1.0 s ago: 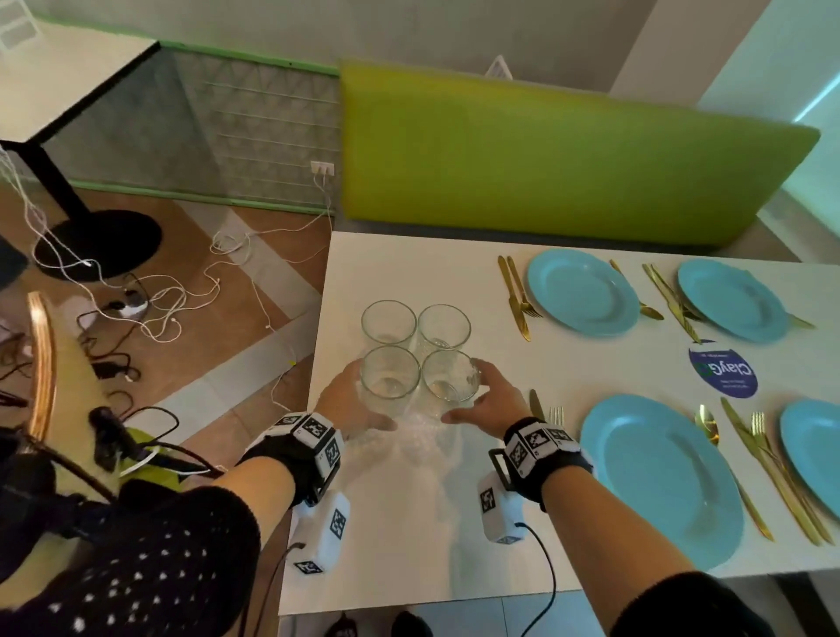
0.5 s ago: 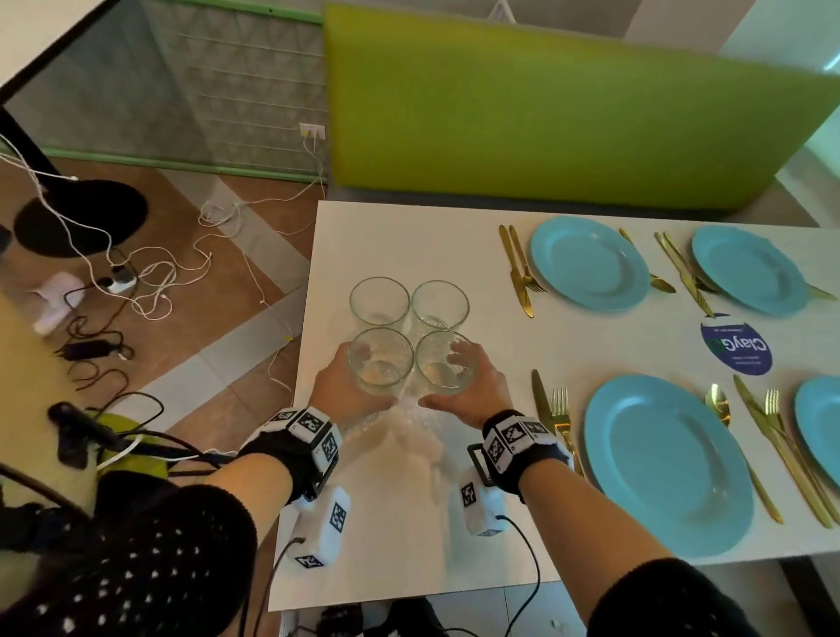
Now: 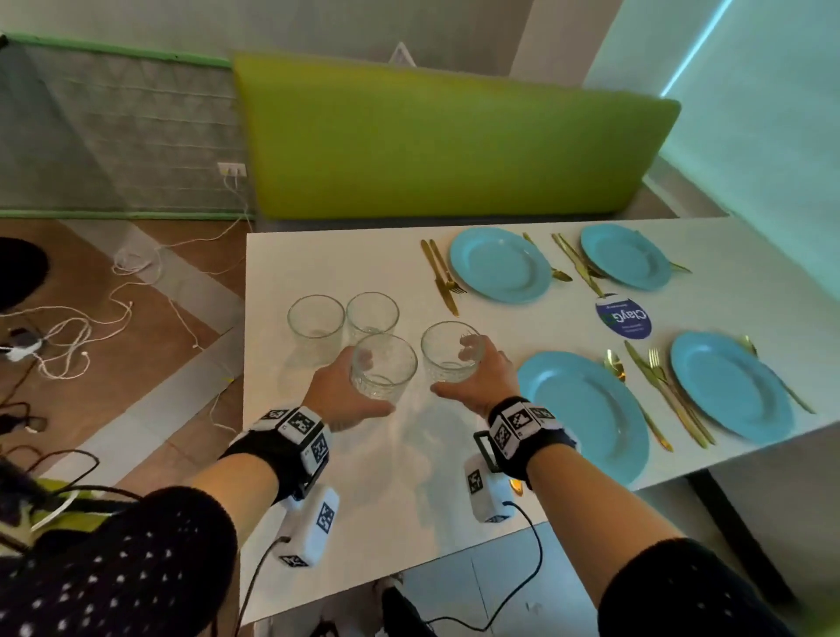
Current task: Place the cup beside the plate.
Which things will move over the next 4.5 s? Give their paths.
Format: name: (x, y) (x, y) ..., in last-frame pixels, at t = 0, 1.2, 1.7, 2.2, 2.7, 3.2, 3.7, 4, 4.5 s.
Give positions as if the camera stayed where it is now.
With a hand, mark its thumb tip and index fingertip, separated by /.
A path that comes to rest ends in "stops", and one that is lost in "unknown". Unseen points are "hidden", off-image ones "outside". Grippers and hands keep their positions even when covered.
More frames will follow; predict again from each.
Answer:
clear textured drinking glass: (383, 368) (633, 269) (638, 285) (646, 293) (652, 298) stops
clear textured drinking glass: (450, 353) (717, 296) stops
left hand: (396, 409)/(369, 352) (645, 295)/(615, 264) (649, 309)/(619, 280) (653, 318)/(625, 288) (655, 324)/(632, 294) (648, 325)/(617, 280) (587, 301)/(556, 258) (433, 238)/(416, 216) (259, 330)/(242, 301)
right hand: (433, 385)/(460, 345) (698, 296)/(727, 301) (696, 297)/(726, 306) (697, 294)/(728, 302) (697, 305)/(737, 307) (724, 317)/(771, 314) (662, 319)/(680, 310) (518, 313)/(522, 302) (379, 354)/(400, 316)

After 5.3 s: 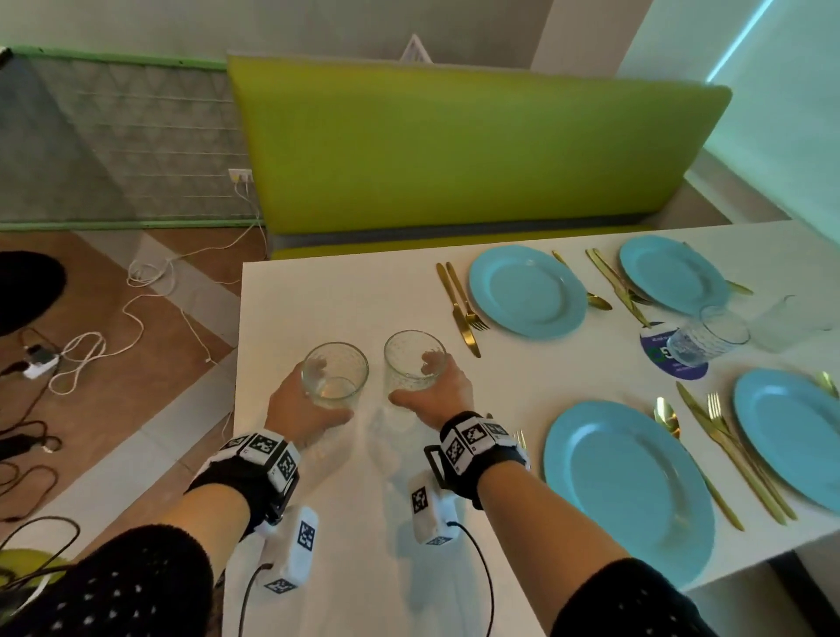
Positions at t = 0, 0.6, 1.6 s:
clear drinking glass: (335, 377) (519, 351) (540, 351)
clear drinking glass: (415, 364) (635, 341) (638, 345)
left hand: (351, 416)/(324, 365) (523, 388)/(500, 339) (542, 386)/(516, 337)
right hand: (394, 394)/(424, 357) (612, 361)/(645, 346) (612, 363)/(650, 350)

